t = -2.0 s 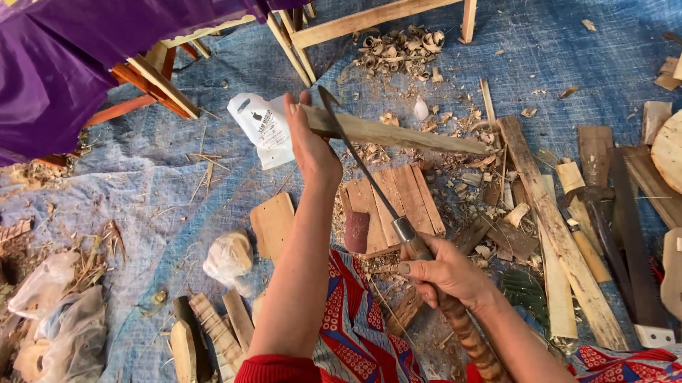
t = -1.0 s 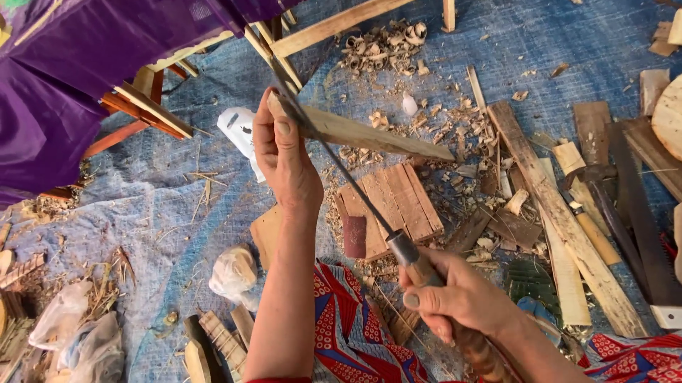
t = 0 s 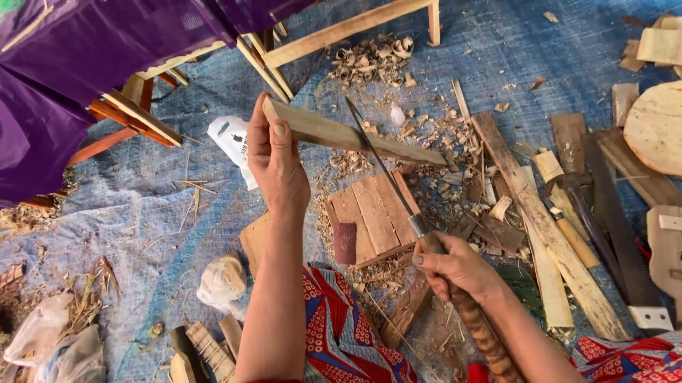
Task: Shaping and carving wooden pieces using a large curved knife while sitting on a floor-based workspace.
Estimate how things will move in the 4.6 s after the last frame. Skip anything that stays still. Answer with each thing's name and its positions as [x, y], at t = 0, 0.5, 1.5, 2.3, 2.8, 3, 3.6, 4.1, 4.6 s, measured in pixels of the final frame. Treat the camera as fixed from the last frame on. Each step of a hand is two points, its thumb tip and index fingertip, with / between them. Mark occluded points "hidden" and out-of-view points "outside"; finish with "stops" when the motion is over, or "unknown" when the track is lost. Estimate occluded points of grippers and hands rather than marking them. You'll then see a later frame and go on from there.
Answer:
large curved knife with wooden handle: [413, 216] [390, 236] [428, 211] [622, 239] [550, 235] [524, 234] [500, 223] [475, 237] [478, 235]
long tapered wooden slat: [352, 137] [356, 135] [355, 147] [393, 170] [410, 185] [428, 184] [413, 177] [432, 178] [446, 174]
left hand: [276, 125]/[262, 97] [301, 131]/[276, 94] [331, 152]/[288, 100] [420, 200]/[389, 139] [430, 215]/[406, 142] [446, 213]/[420, 139] [441, 185]/[423, 145] [449, 174]/[408, 129] [466, 168]/[417, 124]
right hand: [417, 260]/[419, 258] [408, 304]/[408, 292] [438, 254]/[432, 250] outside/[579, 270] unknown

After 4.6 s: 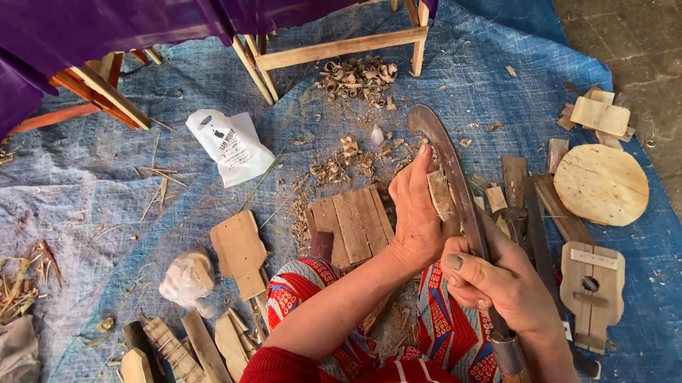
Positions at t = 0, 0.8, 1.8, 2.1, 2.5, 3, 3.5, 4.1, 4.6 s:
large curved knife with wooden handle: [478, 250] [472, 246] [469, 240] [471, 239] [467, 241] [470, 246] [464, 245] [462, 245] [468, 249]
long tapered wooden slat: [441, 197] [442, 194] [442, 188] [435, 185] [434, 187] stops
left hand: [455, 194]/[425, 151] [453, 193]/[427, 149] [452, 193]/[420, 146] [455, 189]/[434, 146] [448, 194]/[440, 166] [452, 195]/[438, 164] [445, 193]/[430, 163] stops
right hand: [452, 260]/[437, 207] [450, 260]/[437, 201] [444, 260]/[443, 186] [446, 259]/[445, 183] [442, 261]/[442, 185] [445, 265]/[443, 184] [440, 267]/[437, 186] [441, 266]/[436, 183] [442, 274]/[434, 186]

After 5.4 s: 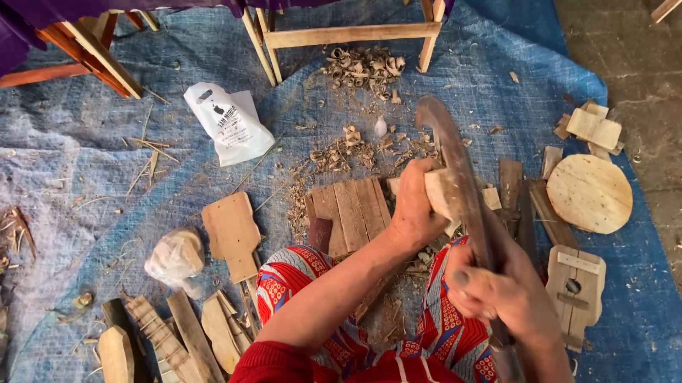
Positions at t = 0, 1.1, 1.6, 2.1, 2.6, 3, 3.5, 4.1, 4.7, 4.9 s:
large curved knife with wooden handle: [483, 251] [472, 257] [482, 258] [476, 254] [475, 256] [480, 254] [488, 260] [481, 258] [482, 263] [501, 262]
left hand: [454, 198]/[437, 166] [444, 200]/[431, 173] [446, 201]/[432, 171] [440, 205]/[432, 172] [442, 201]/[432, 173] [439, 203]/[432, 172] [448, 206]/[441, 179] [448, 207]/[436, 175] [445, 210]/[435, 179] [455, 205]/[446, 174]
right hand: [457, 274]/[449, 188] [451, 278]/[445, 193] [456, 284]/[444, 196] [459, 278]/[448, 190] [455, 276]/[446, 190] [459, 275]/[448, 190] [467, 282]/[458, 199] [464, 286]/[451, 206] [460, 284]/[449, 205] [472, 297]/[463, 205]

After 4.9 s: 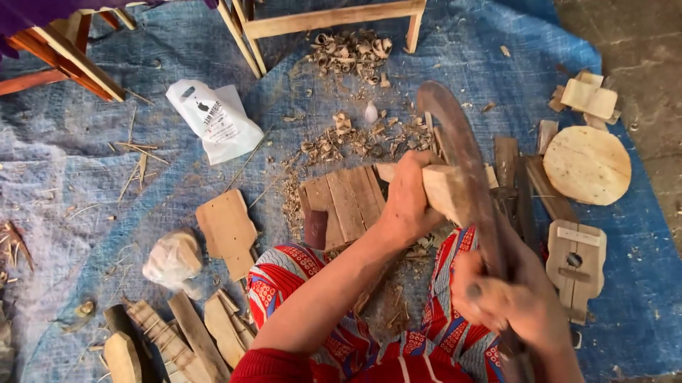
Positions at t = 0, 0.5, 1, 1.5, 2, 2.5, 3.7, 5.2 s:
large curved knife with wooden handle: [491, 250] [482, 243] [488, 244] [484, 243] [480, 243] [483, 245] [480, 244] [488, 224]
long tapered wooden slat: [435, 185] [429, 180] [433, 181] [433, 181] [428, 181] [425, 181] [428, 184] [431, 170]
right hand: [463, 288]/[451, 193] [458, 273]/[445, 180] [463, 267]/[451, 181] [460, 265]/[448, 185] [461, 269]/[443, 185] [458, 272]/[440, 186] [459, 262]/[446, 187] [466, 244]/[459, 167]

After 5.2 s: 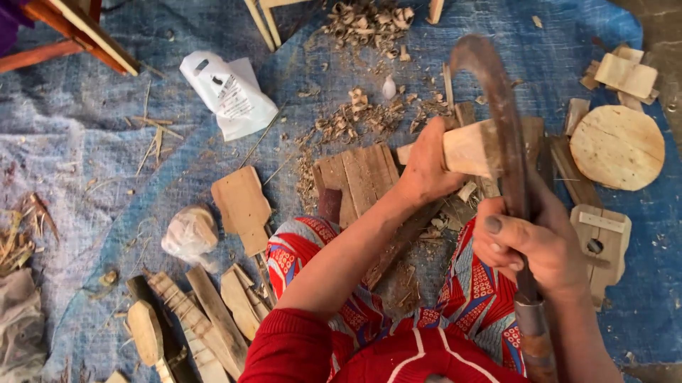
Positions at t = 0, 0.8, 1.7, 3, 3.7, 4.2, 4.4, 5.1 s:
large curved knife with wooden handle: [518, 211] [508, 227] [497, 221] [490, 224] [497, 222] [490, 218] [483, 218] [484, 209]
long tapered wooden slat: [456, 150] [445, 172] [431, 175] [429, 177] [472, 171] [459, 169] [450, 168] [440, 168]
left hand: [471, 163]/[456, 133] [454, 177]/[442, 147] [444, 174]/[433, 150] [438, 181]/[430, 151] [478, 204]/[465, 141] [464, 203]/[449, 141] [458, 203]/[438, 145] [456, 194]/[431, 143]
right hand: [492, 231]/[488, 148] [483, 248]/[471, 165] [473, 240]/[467, 155] [469, 240]/[458, 173] [475, 232]/[472, 161] [474, 230]/[458, 158] [470, 227]/[454, 156] [466, 219]/[460, 201]

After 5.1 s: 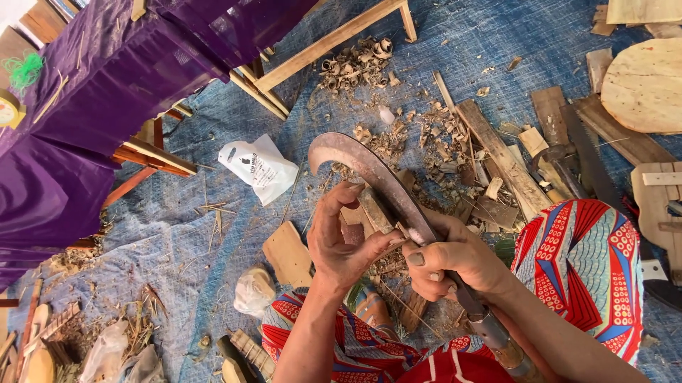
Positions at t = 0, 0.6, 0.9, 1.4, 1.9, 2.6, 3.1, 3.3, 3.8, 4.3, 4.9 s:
large curved knife with wooden handle: [430, 243] [427, 237] [432, 245] [431, 250] [433, 256] [440, 260] [450, 270] [440, 261] [450, 270] [443, 258] [445, 257]
long tapered wooden slat: [375, 212] [371, 209] [370, 204] [381, 201] [385, 204] [389, 206] stops
left hand: [402, 231]/[356, 192] [396, 231]/[353, 191] [389, 229]/[349, 188] [399, 226]/[358, 184] [404, 228]/[363, 183] [409, 229]/[367, 182] stops
right hand: [412, 257]/[402, 240] [410, 253]/[402, 233] [412, 260]/[400, 175] [410, 264]/[397, 179] [413, 271]/[408, 178] [417, 273]/[411, 182] [423, 287]/[415, 185] [415, 274]/[414, 182] [424, 290]/[416, 184] [426, 274]/[405, 201] [418, 270]/[410, 192]

